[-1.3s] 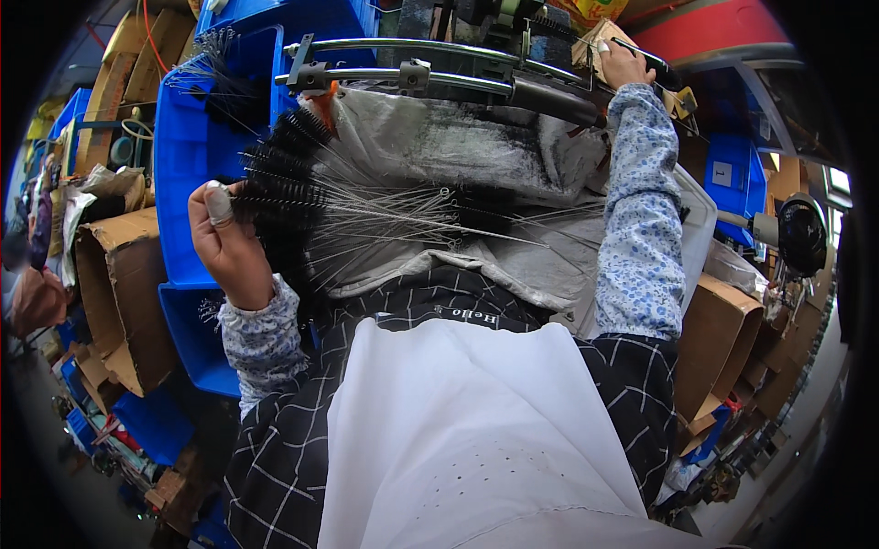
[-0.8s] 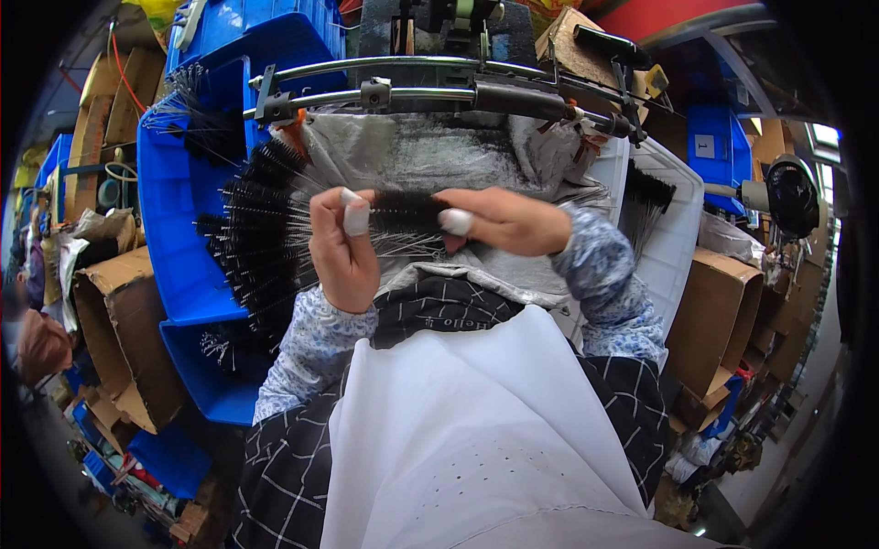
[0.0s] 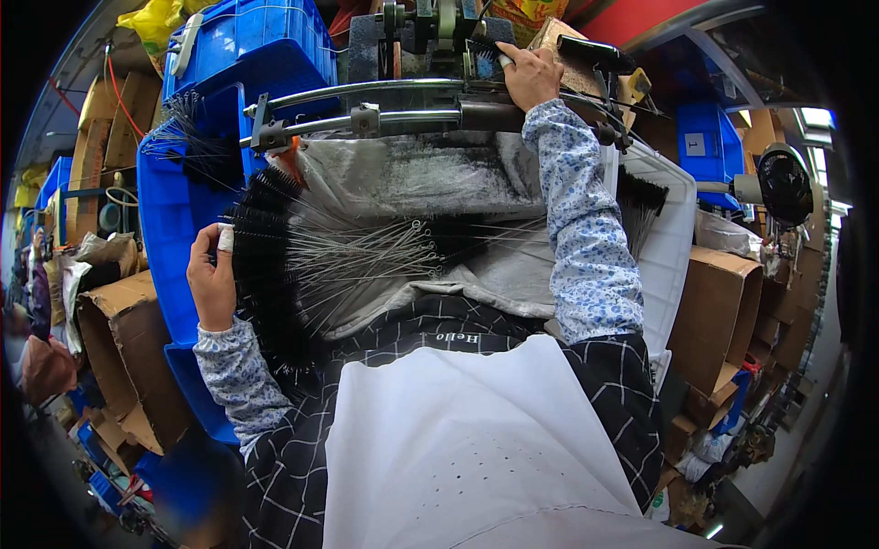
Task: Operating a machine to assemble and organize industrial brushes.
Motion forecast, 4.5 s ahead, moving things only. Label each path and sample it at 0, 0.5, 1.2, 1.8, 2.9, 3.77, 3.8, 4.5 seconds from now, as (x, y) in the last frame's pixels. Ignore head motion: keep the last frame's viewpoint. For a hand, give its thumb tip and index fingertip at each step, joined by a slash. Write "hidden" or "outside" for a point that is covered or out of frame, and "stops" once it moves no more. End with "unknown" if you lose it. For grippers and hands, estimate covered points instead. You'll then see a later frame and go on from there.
black wire-handled brush: (492, 58) (519, 46) (457, 41) (513, 42) hidden hidden hidden hidden
black wire-handled brush: hidden (212, 234) (262, 272) (267, 221) (488, 54) (500, 45) (497, 45) (466, 43)
black wire-handled brush: hidden hidden hidden hidden hidden (257, 222) (256, 225) (277, 227)
sliding metal machine carriage: (497, 114) (496, 114) (425, 115) (500, 114) (500, 114) (482, 113) (480, 112) (447, 115)
left hand: (226, 235)/(223, 227) (122, 270)/(103, 264) (142, 292)/(142, 266) (153, 239)/(156, 209) (231, 205)/(228, 208) (174, 194)/(178, 193) (171, 204)/(176, 200) (200, 206)/(199, 196)
right hand: (508, 60)/(498, 44) (523, 69)/(533, 48) (468, 60)/(472, 45) (547, 50)/(548, 41) (501, 60)/(499, 46) (513, 67)/(520, 47) (512, 67)/(519, 47) (482, 64)/(490, 45)

